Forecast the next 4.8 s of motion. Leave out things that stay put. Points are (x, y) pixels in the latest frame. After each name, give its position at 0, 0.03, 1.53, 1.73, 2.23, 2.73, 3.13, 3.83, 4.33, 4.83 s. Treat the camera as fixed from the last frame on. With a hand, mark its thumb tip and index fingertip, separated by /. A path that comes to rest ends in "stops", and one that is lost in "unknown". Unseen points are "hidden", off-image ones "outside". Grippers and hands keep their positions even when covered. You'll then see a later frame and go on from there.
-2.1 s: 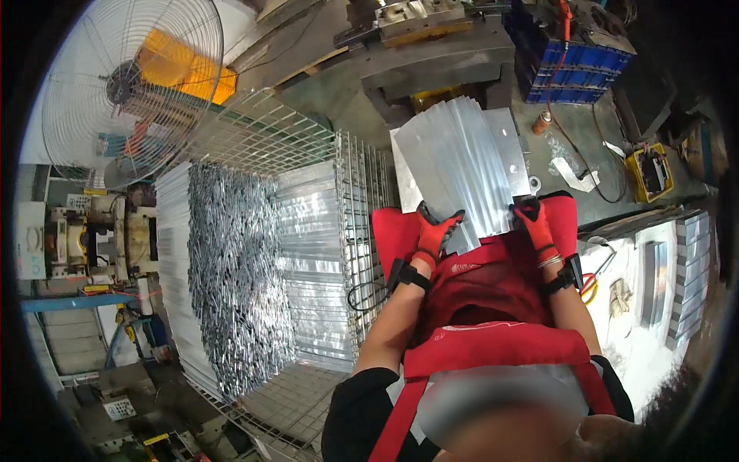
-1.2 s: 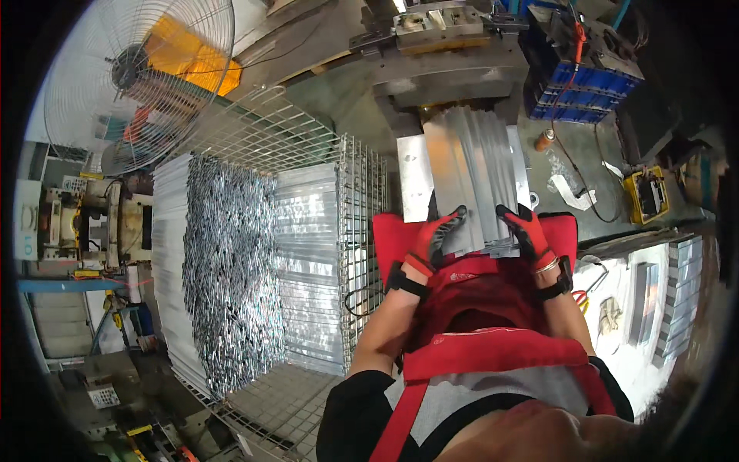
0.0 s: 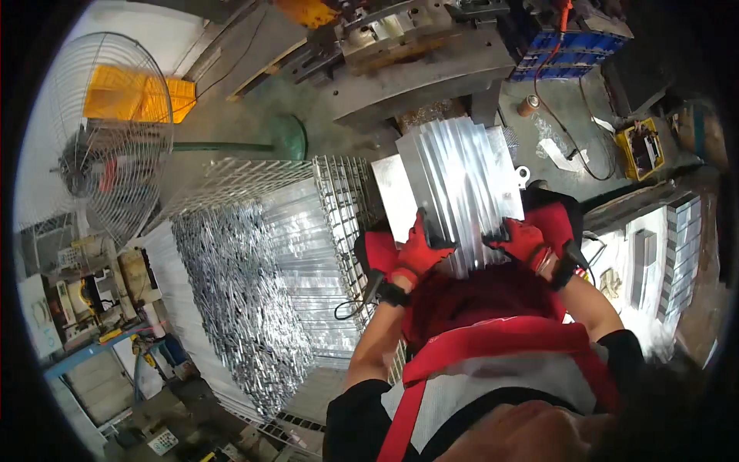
stack of silver metal strips: (458, 191) (459, 191) (456, 244) stops
flat silver metal strip: hidden hidden (455, 153) (463, 128) (432, 117) (426, 97) (428, 97) (425, 93) (472, 161) (437, 107)
left hand: (451, 253)/(414, 212) (450, 254)/(414, 213) (473, 252)/(456, 214) (455, 215)/(411, 186) (463, 204)/(446, 165) (442, 150)/(458, 156) (445, 151)/(456, 154) (442, 153)/(454, 148) (415, 229)/(408, 204) (466, 212)/(477, 177)
right hand: (491, 244)/(509, 226) (490, 245)/(508, 226) (457, 183)/(453, 170) (475, 133)/(455, 123) (435, 117)/(425, 110) (428, 79)/(417, 80) (427, 82)/(430, 92) (427, 82)/(425, 86) (472, 193)/(454, 166) (436, 83)/(444, 91)

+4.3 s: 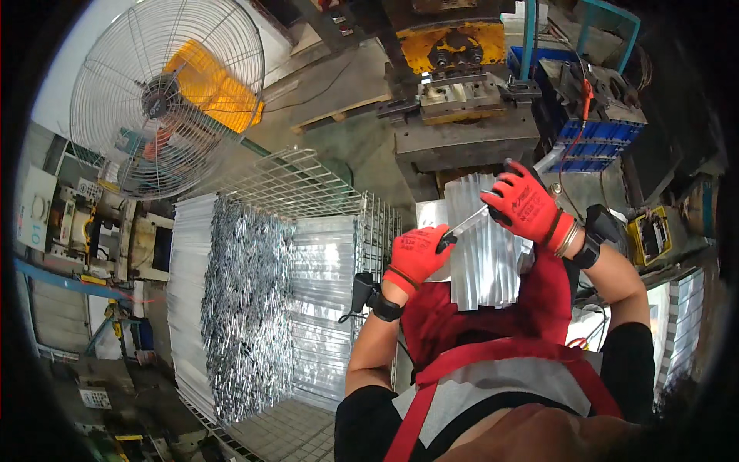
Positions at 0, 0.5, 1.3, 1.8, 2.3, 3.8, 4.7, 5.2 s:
flat silver metal strip: (500, 200) (481, 159) (473, 151) (474, 151) (473, 152) (431, 230) stops
flat silver metal strip: hidden hidden hidden hidden hidden hidden (485, 215) (480, 170)
left hand: (447, 249)/(446, 227) (492, 233)/(503, 212) (474, 186)/(493, 188) (479, 190)/(490, 184) (475, 187)/(493, 186) (460, 266)/(434, 255) (476, 245)/(484, 244) (479, 219)/(492, 222)
right hand: (498, 220)/(488, 194) (482, 143)/(487, 150) (480, 137)/(475, 137) (484, 137)/(477, 137) (482, 138)/(476, 138) (505, 236)/(498, 231) (488, 211)/(491, 216) (484, 163)/(494, 174)

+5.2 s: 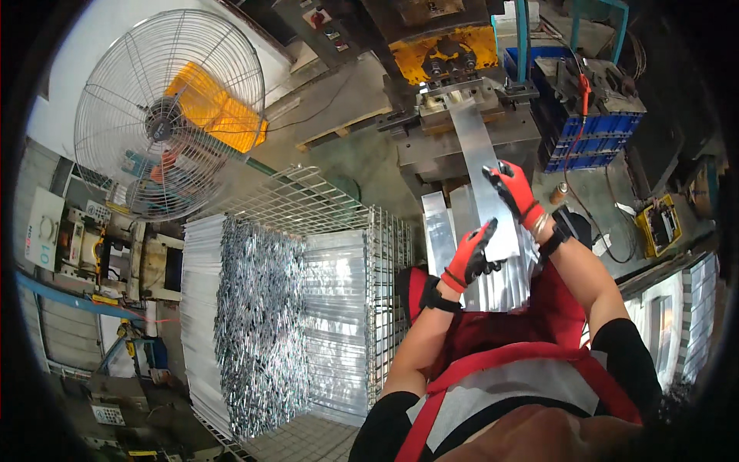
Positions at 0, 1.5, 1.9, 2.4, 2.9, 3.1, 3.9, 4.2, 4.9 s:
flat silver metal strip: (485, 176) (477, 162) (501, 212) (483, 167) (477, 157) (477, 157) (478, 163) (482, 156) (482, 212)
left hand: (486, 225)/(499, 227) (479, 215)/(485, 211) (450, 251)/(443, 234) (480, 214)/(489, 205) (484, 195)/(497, 207) (484, 195)/(497, 204) (481, 196)/(494, 202) (486, 193)/(500, 196) (484, 276)/(498, 265)
right hand: (488, 168)/(499, 179) (482, 154)/(482, 153) (515, 221)/(503, 201) (485, 166)/(494, 169) (481, 148)/(481, 153) (485, 147)/(482, 150) (484, 149)/(480, 153) (489, 145)/(485, 144) (502, 220)/(492, 207)

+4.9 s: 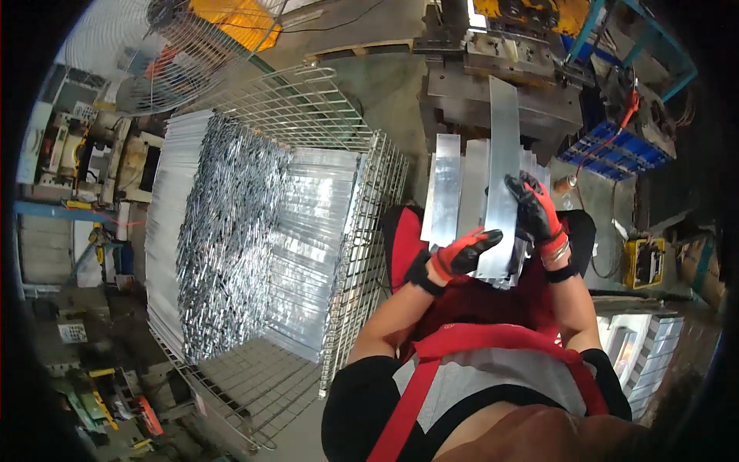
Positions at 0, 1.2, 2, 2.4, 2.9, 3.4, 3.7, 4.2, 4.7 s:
flat silver metal strip: (503, 173) (447, 185) stops
flat silver metal strip: hidden hidden (518, 192) (525, 133) (519, 119) (518, 118) (518, 116) (517, 125) (512, 196)
left hand: (487, 242)/(502, 234) (477, 246)/(456, 225) (482, 236)/(502, 238) (495, 168)/(529, 193) (508, 160)/(525, 173) (512, 160)/(527, 166) (511, 161)/(527, 169) (504, 176)/(520, 190) (455, 207)/(447, 188)
right hand: (522, 190)/(513, 172) (530, 221)/(514, 216) (536, 213)/(504, 193) (527, 127)/(529, 131) (516, 111)/(521, 121) (518, 109)/(520, 116) (519, 111)/(518, 114) (517, 120)/(518, 121) (533, 204)/(532, 190)

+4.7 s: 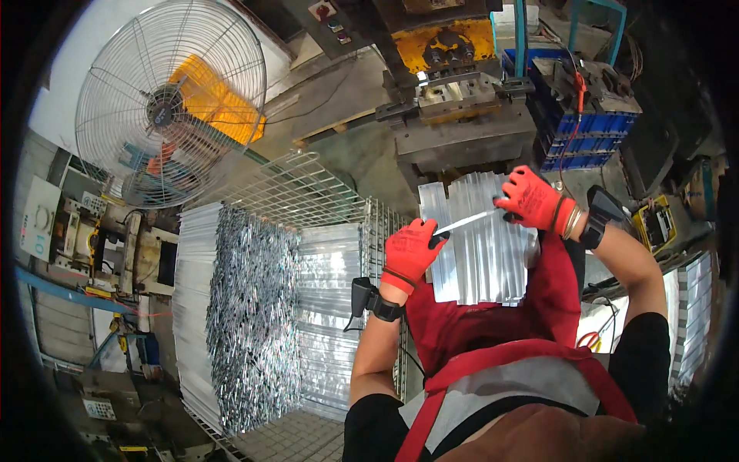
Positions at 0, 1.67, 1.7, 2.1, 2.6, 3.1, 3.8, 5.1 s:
flat silver metal strip: (485, 215) (476, 151) (476, 151) (478, 160) (447, 234) (436, 229) (438, 223) (438, 223)
flat silver metal strip: hidden hidden hidden hidden hidden hidden (471, 242) (476, 150)
left hand: (443, 241)/(432, 227) (483, 186)/(509, 201) (483, 185)/(510, 201) (487, 199)/(506, 208) (455, 270)/(455, 269) (456, 267)/(436, 260) (475, 276)/(467, 262) (477, 182)/(491, 189)
right hand: (512, 216)/(506, 205) (488, 142)/(479, 143) (488, 141)/(479, 143) (494, 154)/(490, 152) (513, 229)/(502, 227) (523, 234)/(511, 234) (514, 236)/(502, 232) (479, 136)/(471, 138)

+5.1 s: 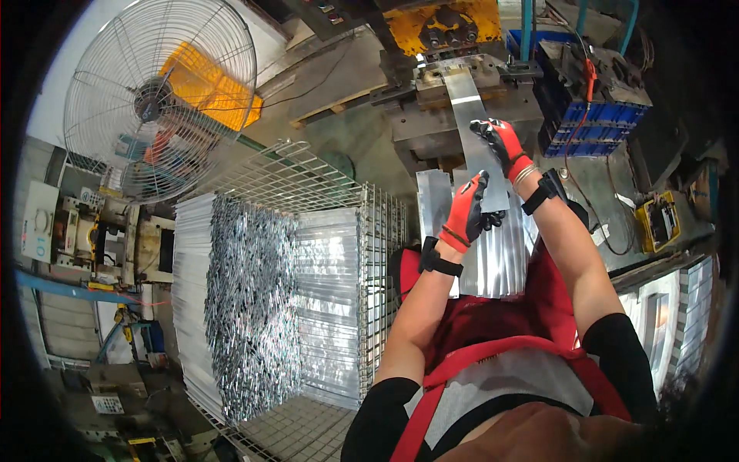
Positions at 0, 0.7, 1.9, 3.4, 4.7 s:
flat silver metal strip: (477, 139) (478, 143) (485, 146) (480, 134) (441, 225)
left hand: (477, 174)/(492, 182) (476, 174)/(495, 187) (462, 193)/(492, 195) (475, 171)/(495, 174) (486, 270)/(460, 254)
right hand: (480, 123)/(472, 125) (478, 125)/(472, 126) (488, 133)/(503, 140) (491, 120)/(484, 122) (532, 230)/(519, 228)

